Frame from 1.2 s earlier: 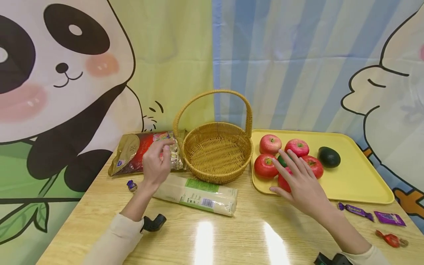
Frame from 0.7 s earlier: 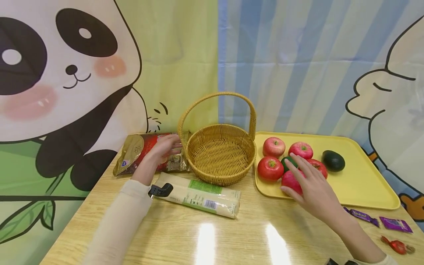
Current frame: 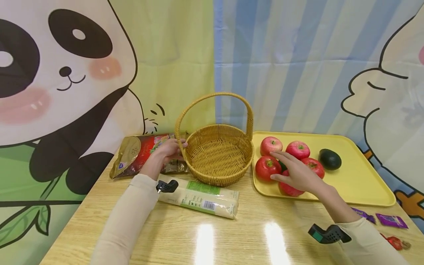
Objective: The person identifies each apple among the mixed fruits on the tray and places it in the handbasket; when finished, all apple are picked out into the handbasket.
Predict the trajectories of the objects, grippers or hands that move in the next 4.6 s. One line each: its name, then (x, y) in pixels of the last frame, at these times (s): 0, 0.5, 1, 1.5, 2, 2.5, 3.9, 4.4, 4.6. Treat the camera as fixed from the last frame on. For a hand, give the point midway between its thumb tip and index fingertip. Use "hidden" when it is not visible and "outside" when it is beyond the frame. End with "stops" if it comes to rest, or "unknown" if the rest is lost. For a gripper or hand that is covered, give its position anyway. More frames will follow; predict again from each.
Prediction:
red apple: (267, 168) (267, 168) (267, 168) (266, 168) (266, 166) (269, 160) (235, 153) (220, 158) (217, 160)
right hand: (270, 166) (265, 167) (265, 167) (264, 168) (265, 166) (266, 161) (232, 153) (217, 158) (213, 160)

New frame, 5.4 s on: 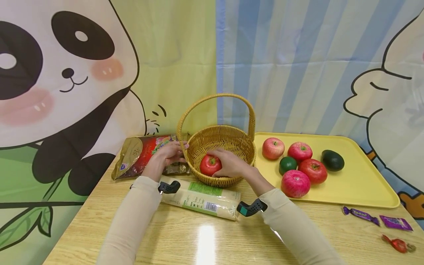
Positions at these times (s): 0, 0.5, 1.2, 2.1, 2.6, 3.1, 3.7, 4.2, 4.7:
deep pink apple: (295, 184) (295, 184) (295, 184) (295, 184) (295, 184) (295, 183) (295, 182) (290, 176) (272, 164)
right hand: (207, 165) (204, 165) (210, 162) (275, 171) (289, 180) (292, 185) (291, 183) (285, 178) (269, 166)

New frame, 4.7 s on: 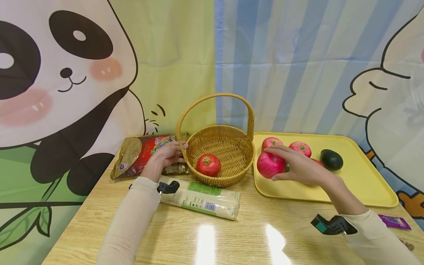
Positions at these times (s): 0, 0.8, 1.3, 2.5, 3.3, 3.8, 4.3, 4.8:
deep pink apple: (271, 164) (243, 155) (236, 158) (231, 164) stops
right hand: (267, 166) (238, 156) (231, 159) (226, 162) (227, 160) (240, 154) (264, 146) (272, 143)

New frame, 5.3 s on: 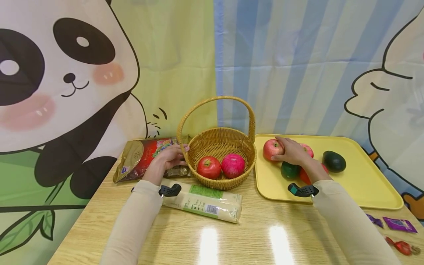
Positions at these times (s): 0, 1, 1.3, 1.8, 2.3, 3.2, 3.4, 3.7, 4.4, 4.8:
pale pink apple: (273, 150) (273, 150) (273, 150) (273, 146) (270, 142) (243, 143) (237, 143) (230, 144) (217, 143) (211, 144)
right hand: (273, 147) (273, 148) (273, 148) (272, 145) (269, 141) (242, 143) (235, 143) (228, 144) (214, 143) (209, 142)

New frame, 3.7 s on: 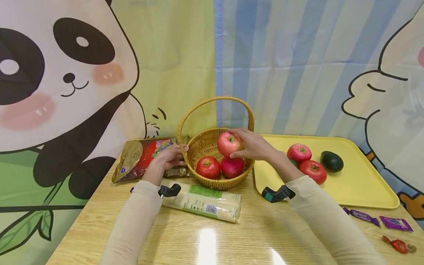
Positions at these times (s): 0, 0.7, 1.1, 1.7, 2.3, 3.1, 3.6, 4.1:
pale pink apple: (229, 144) (216, 143) (210, 144) (209, 145) (209, 146) stops
right hand: (227, 144) (214, 143) (208, 143) stops

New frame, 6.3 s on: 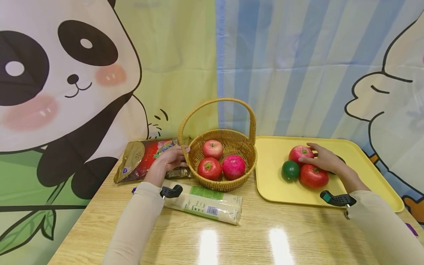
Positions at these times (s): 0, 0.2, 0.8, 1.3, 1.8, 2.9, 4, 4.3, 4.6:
pink-red apple: (301, 155) (301, 155) (301, 155) (301, 152) (294, 143) (240, 143) (228, 139) (227, 140) (224, 144)
right hand: (303, 152) (302, 153) (302, 153) (302, 150) (293, 141) (238, 142) (227, 138) (226, 138) (222, 142)

